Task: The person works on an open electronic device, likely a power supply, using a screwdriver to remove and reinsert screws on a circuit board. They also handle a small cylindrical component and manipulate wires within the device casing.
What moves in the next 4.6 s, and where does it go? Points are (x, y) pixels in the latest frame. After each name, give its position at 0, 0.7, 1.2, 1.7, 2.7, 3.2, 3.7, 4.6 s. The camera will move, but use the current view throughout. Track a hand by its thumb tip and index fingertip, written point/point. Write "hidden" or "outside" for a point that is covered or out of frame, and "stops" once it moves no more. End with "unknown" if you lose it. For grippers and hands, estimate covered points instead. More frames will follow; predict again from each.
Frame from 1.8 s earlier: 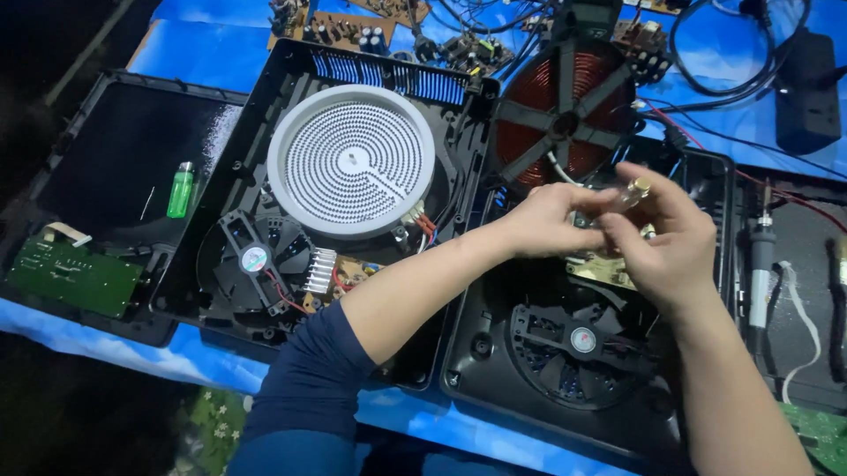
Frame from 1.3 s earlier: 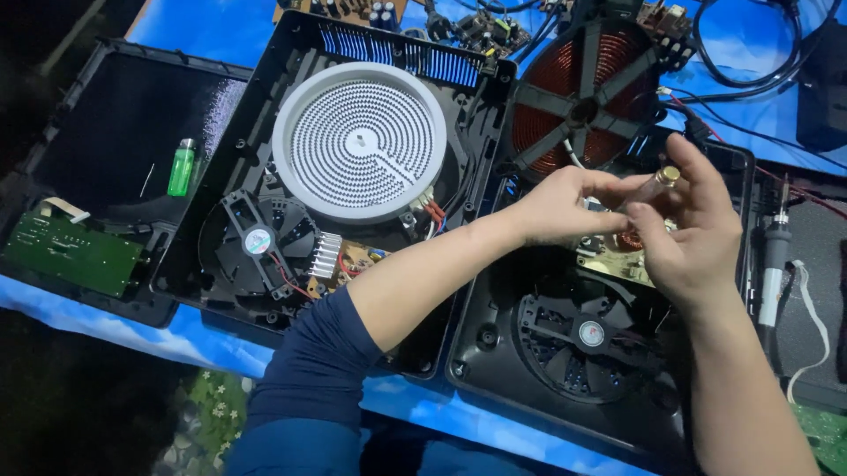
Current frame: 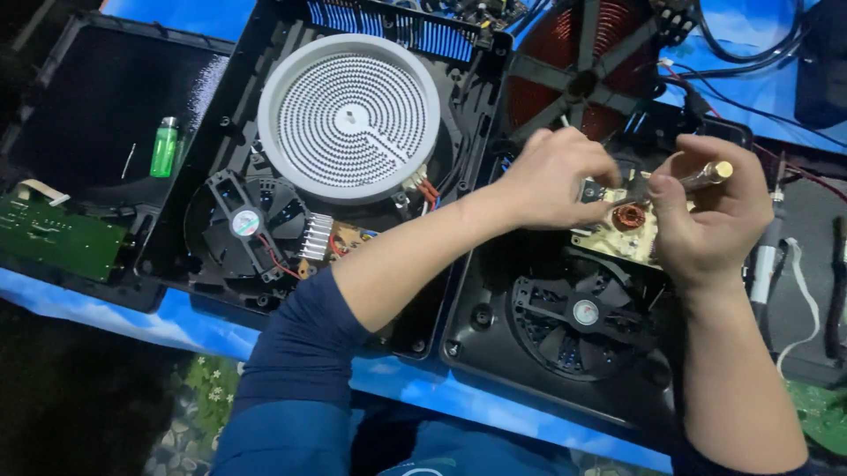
clear-handled screwdriver with gold cap: (668, 189) (671, 182) (686, 179) (684, 180) (643, 188) stops
left hand: (610, 209)/(612, 189) (586, 222)/(588, 215) (591, 215)/(589, 211) (597, 206)/(600, 195) (596, 204)/(608, 204) (618, 221)/(628, 196) (626, 208)/(631, 198) (627, 216)/(649, 186)
right hand: (660, 165)/(684, 141) (655, 166)/(677, 135) (664, 163)/(687, 131) (662, 164)/(688, 135) (623, 177)/(645, 146) (629, 171)/(669, 130) (632, 176)/(650, 136) (648, 164)/(660, 143)

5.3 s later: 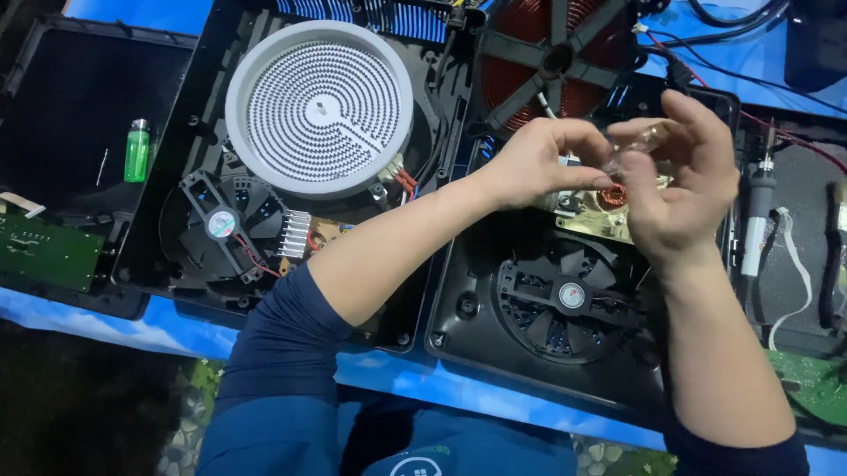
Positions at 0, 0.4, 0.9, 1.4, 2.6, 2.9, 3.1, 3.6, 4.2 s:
clear-handled screwdriver with gold cap: (629, 155) (623, 155) (635, 157) (647, 156) (618, 157) (615, 157) (613, 159) (604, 160) (601, 160)
left hand: (612, 186)/(613, 167) (608, 194)/(616, 173) (571, 212)/(564, 197) (573, 199)/(573, 197) (597, 189)/(609, 169) (594, 185)/(609, 169) (589, 189)/(601, 170) (595, 193)/(602, 174) (597, 189)/(601, 177)
right hand: (633, 148)/(665, 99) (619, 155)/(669, 83) (638, 139)/(674, 98) (651, 135)/(692, 92) (608, 147)/(639, 107) (609, 149)/(640, 110) (605, 152)/(636, 112) (597, 156)/(617, 113) (576, 189)/(602, 146)

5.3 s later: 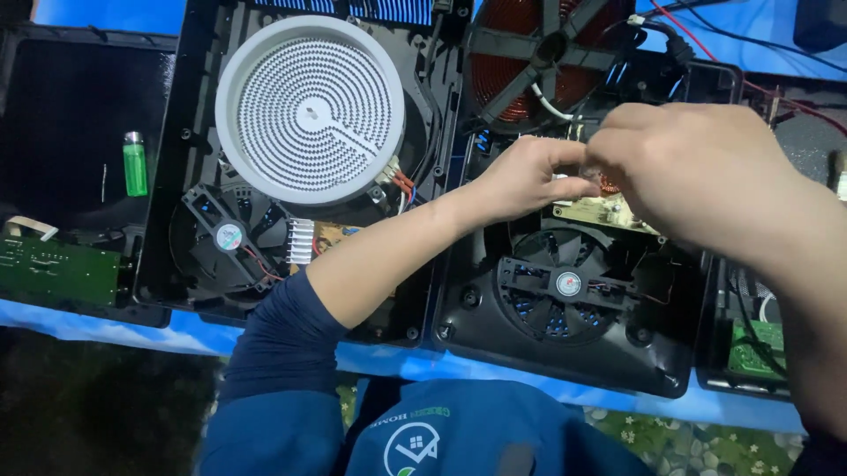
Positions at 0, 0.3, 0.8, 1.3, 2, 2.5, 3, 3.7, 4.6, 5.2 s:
clear-handled screwdriver with gold cap: (592, 172) (594, 176) (601, 177) (600, 174) (593, 165) (603, 181) (635, 214) (615, 217) (625, 225) (633, 223)
left hand: (597, 194)/(600, 181) (594, 195)/(614, 179) (596, 206)/(606, 186) (587, 192)/(606, 173) (596, 196)/(602, 170) (577, 193)/(599, 179) (554, 192)/(561, 176) (554, 203)/(555, 188) (574, 181)/(574, 167) (510, 160)/(519, 144)
right hand: (617, 166)/(612, 174) (613, 161)/(633, 167) (643, 189)/(608, 184) (586, 209)/(582, 147) (572, 192)/(596, 151) (666, 180)/(627, 185) (668, 225)/(667, 224) (656, 242)/(644, 224) (652, 244)/(641, 225) (660, 244)/(654, 225)

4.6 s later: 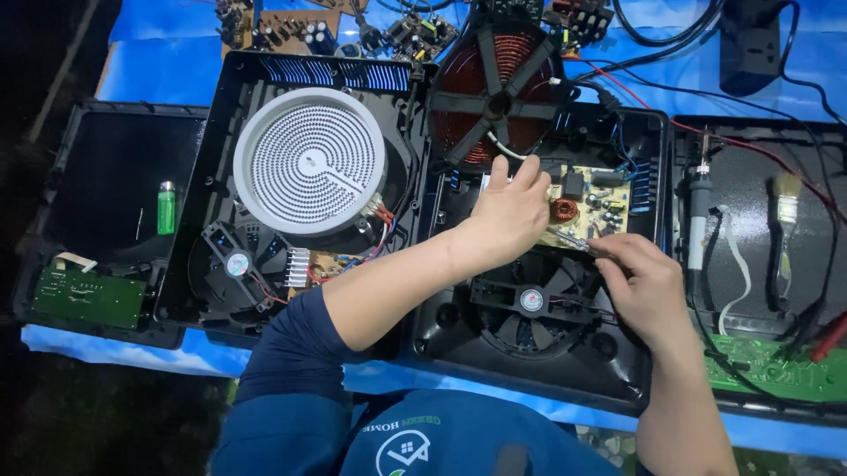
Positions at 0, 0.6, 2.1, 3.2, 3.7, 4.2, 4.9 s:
clear-handled screwdriver with gold cap: (577, 243) (583, 241) (571, 200) hidden hidden (550, 153) (562, 109)
left hand: (533, 208)/(533, 197) (474, 192)/(481, 179) (544, 189)/(550, 187) (553, 192)/(541, 183) (548, 180)/(544, 172) (548, 178)/(547, 171) (586, 174)/(590, 153)
right hand: (602, 259)/(590, 243) (608, 258)/(600, 242) (584, 218)/(580, 204) (564, 182)/(566, 180) (529, 155)/(543, 163) (553, 84)/(544, 86) (543, 62)/(509, 91)

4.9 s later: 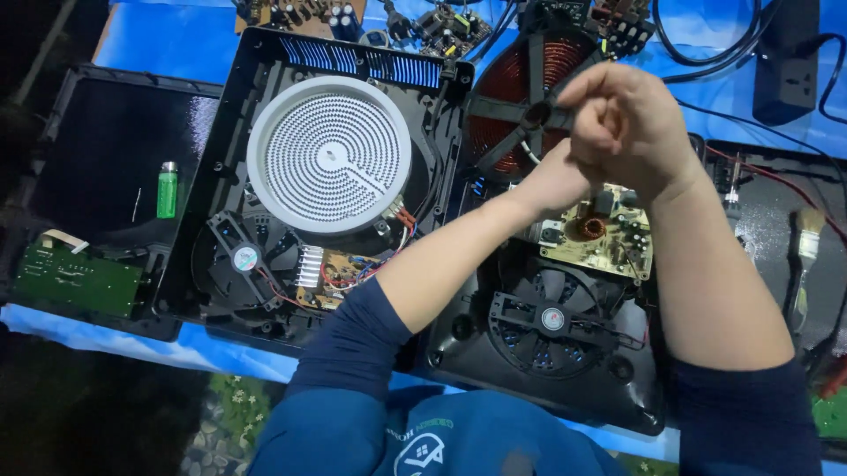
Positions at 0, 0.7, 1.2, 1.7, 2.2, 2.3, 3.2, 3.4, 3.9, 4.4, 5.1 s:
clear-handled screwdriver with gold cap: (609, 126) (587, 128) hidden hidden hidden hidden hidden hidden hidden hidden (583, 148)
left hand: (618, 192)/(624, 171) (599, 169)/(598, 174) (596, 161)/(596, 165) (588, 178)/(590, 178) (592, 176)/(597, 180) (590, 190)/(595, 193) (595, 198)/(582, 202) (583, 171)/(574, 174) (587, 186)/(575, 186) (585, 183)/(571, 178) (583, 178)/(577, 153)
right hand: (612, 79)/(564, 104) (563, 80)/(555, 102) (555, 106)/(555, 126) (556, 125)/(551, 127) (574, 122)/(579, 101) (555, 139)/(583, 94) (591, 159)/(575, 143) (540, 156)/(539, 134) (538, 144)/(537, 127) (542, 125)/(542, 114) (563, 141)/(574, 124)

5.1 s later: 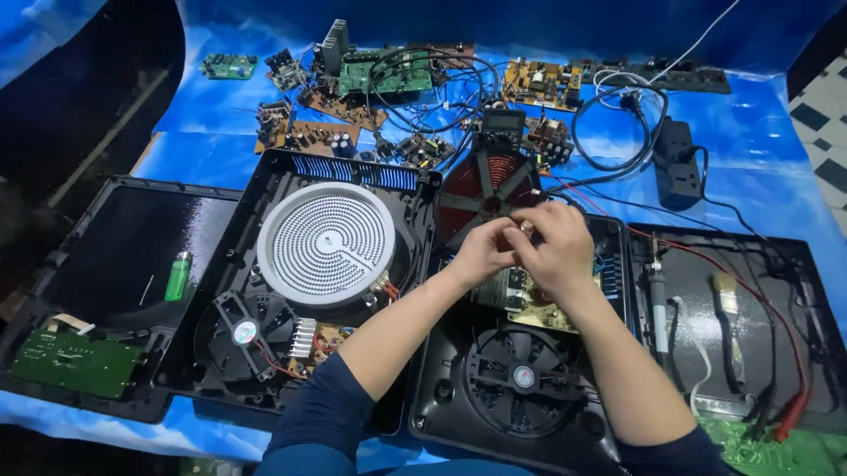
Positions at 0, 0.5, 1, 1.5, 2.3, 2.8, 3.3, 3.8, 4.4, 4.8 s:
left hand: (531, 256)/(524, 237) (530, 257)/(528, 246) (531, 263)/(528, 254) (529, 263)/(524, 254) (529, 262)/(533, 254) (534, 258)/(531, 249) (531, 263)/(531, 254) (531, 262)/(528, 248) (524, 264)/(523, 252) (523, 265)/(522, 260)
right hand: (508, 227)/(515, 215) (520, 234)/(531, 209) (515, 248)/(530, 203) (514, 247)/(525, 211) (522, 246)/(526, 209) (525, 238)/(536, 202) (525, 239)/(531, 203) (522, 245)/(529, 206) (518, 250)/(522, 213) (517, 243)/(524, 212)

